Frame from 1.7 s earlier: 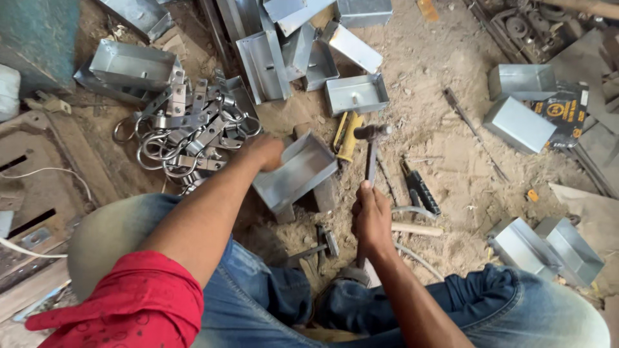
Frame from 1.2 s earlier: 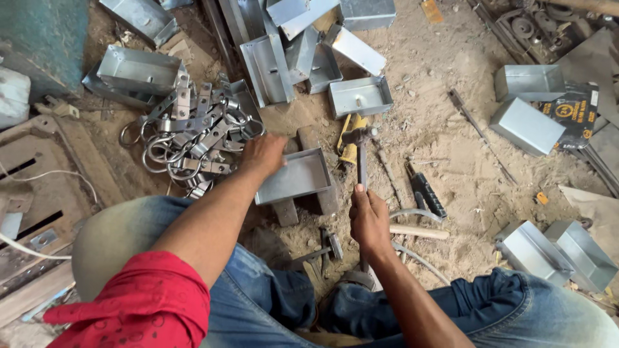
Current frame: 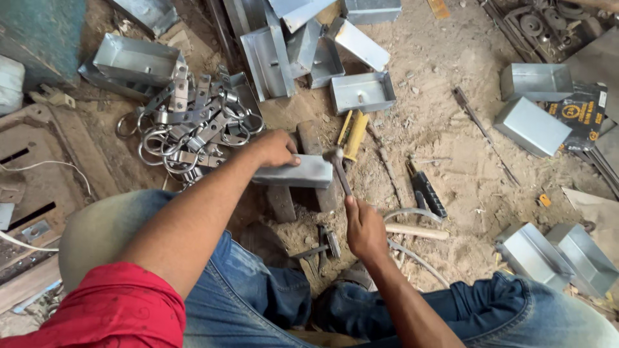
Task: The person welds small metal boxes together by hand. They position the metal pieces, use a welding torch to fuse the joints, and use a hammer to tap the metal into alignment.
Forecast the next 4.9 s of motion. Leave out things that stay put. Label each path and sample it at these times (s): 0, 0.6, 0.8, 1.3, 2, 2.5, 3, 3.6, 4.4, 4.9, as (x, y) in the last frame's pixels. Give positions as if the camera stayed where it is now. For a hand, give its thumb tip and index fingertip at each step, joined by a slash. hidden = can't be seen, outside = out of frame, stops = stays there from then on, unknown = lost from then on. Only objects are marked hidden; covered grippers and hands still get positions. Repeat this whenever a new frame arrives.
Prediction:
small metal-handled hammer: (348, 196) (352, 186) (373, 188) (372, 196) (348, 193) (347, 185) (355, 213) (333, 237) stops
welding electrode holder with cable: (426, 191) (426, 191) (426, 191) (426, 191) (426, 191) (426, 191) (426, 191) (426, 191) (425, 183) (457, 140)
left hand: (297, 165)/(295, 154) (297, 161)/(295, 152) (296, 157)/(295, 147) (300, 185)/(304, 158) (305, 178)/(309, 146) (305, 178)/(308, 146) (305, 182)/(309, 151) (306, 183)/(302, 148) stops
right hand: (353, 191)/(351, 216) (357, 181)/(353, 208) (370, 189)/(359, 207) (376, 192)/(363, 210) (353, 184)/(346, 203) (352, 180)/(345, 199) (349, 214)/(345, 223) (329, 241)/(330, 242) (422, 197)/(436, 198) (451, 148)/(460, 151)

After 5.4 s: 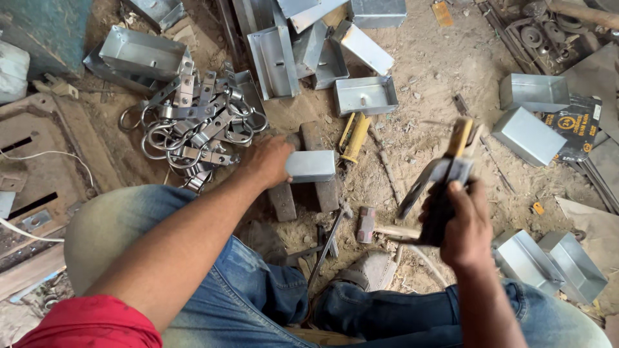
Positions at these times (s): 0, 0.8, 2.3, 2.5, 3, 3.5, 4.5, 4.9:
welding electrode holder with cable: (448, 186) (377, 203) stops
left hand: (289, 182)/(289, 154) (292, 184)/(288, 154) (295, 168)/(289, 149) (293, 185)/(291, 157) (295, 184)/(291, 154) (296, 184)/(293, 156) (292, 174)/(290, 154) (296, 181)/(293, 153)
right hand: (453, 184)/(443, 181) (356, 220)/(372, 213) (358, 219)/(370, 213) (357, 216)/(373, 212) (357, 217)/(371, 207) stops

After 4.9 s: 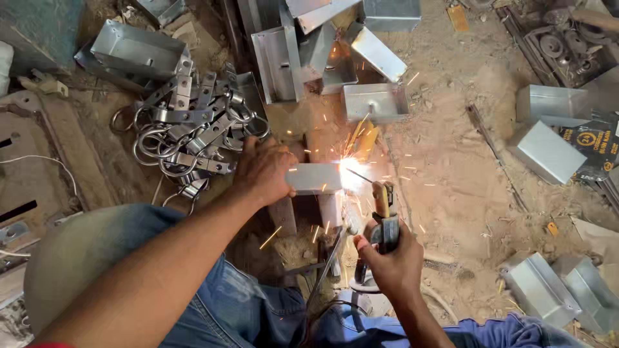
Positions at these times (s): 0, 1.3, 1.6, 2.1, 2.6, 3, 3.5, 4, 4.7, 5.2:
welding electrode holder with cable: (385, 230) (386, 230) (389, 228) (403, 230) (392, 237) (391, 235) (387, 230) (387, 228) (391, 238) (388, 238)
right hand: (359, 241)/(374, 228) (359, 237)/(376, 233) (363, 239)/(377, 234) (377, 236)/(390, 237) (365, 245)/(382, 238) (365, 244)/(382, 239) (361, 239)/(377, 234) (365, 242)/(378, 238) (364, 246)/(381, 241) (362, 249)/(381, 242)

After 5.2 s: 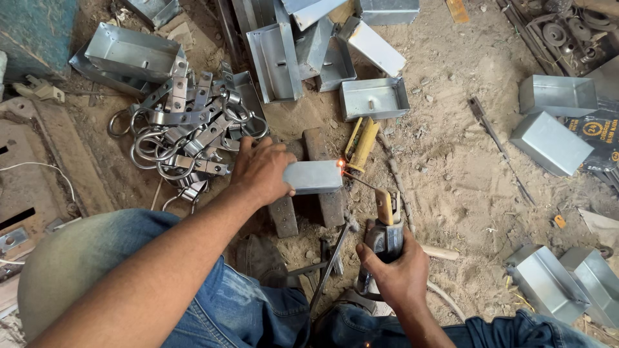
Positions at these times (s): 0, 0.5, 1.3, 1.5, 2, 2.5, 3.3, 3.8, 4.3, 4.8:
welding electrode holder with cable: (388, 238) (388, 239) (392, 245) (391, 245) (389, 244) (389, 245) (387, 243) (395, 242) (398, 244) (384, 245)

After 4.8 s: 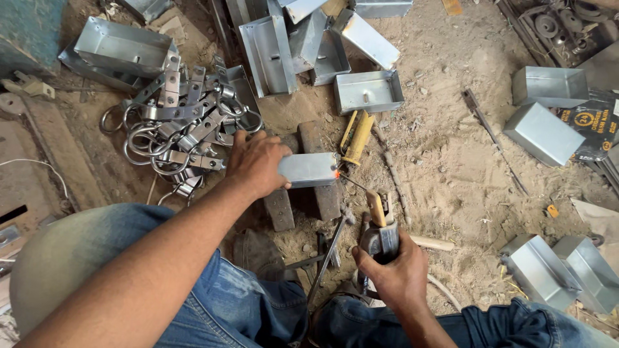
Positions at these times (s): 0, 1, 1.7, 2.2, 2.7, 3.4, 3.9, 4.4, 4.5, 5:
small galvanized metal box: (295, 170) (295, 170) (295, 168) (296, 169) (295, 169) (295, 168) (292, 174) (290, 178) (290, 152) (279, 147)
welding electrode holder with cable: (381, 239) (384, 240) (394, 234) (386, 237) (384, 235) (386, 234) (389, 226) (393, 221) (394, 220) (387, 217)
left hand: (288, 192)/(286, 158) (289, 189)/(287, 161) (289, 189)/(288, 157) (288, 188)/(287, 157) (291, 190)/(290, 156) (288, 191)/(287, 156) (288, 194)/(286, 162) (293, 176)/(293, 160) (296, 147)/(291, 139) (275, 147)/(278, 146)
right hand: (358, 252)/(375, 242) (359, 254)/(377, 244) (363, 244)/(381, 243) (360, 250)/(378, 240) (363, 252)/(377, 241) (361, 250)/(378, 236) (361, 235)/(377, 227) (364, 228)/(380, 227) (365, 227)/(381, 226) (358, 227)/(378, 223)

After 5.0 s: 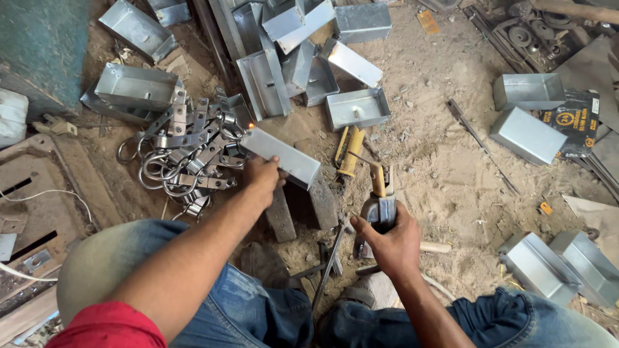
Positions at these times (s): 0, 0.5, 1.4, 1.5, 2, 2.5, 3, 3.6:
small galvanized metal box: (280, 159) (284, 162) (289, 165) (298, 167) (358, 157) (281, 159) (279, 162) (284, 160)
welding electrode holder with cable: (380, 210) (375, 209) (390, 205) (398, 202) (451, 192) (398, 198) (367, 215) (361, 221)
left hand: (277, 159)/(280, 158) (285, 165)/(293, 169) (299, 181)/(302, 145) (303, 176)/(306, 142) (334, 176)/(342, 124) (290, 174)/(289, 141) (287, 183)/(288, 149) (285, 178)/(283, 147)
right hand: (354, 220)/(373, 217) (351, 223)/(370, 216) (362, 213)/(380, 214) (370, 209)/(385, 209) (424, 189)/(434, 194) (371, 202)/(386, 204) (341, 222)/(355, 222) (338, 223)/(344, 228)

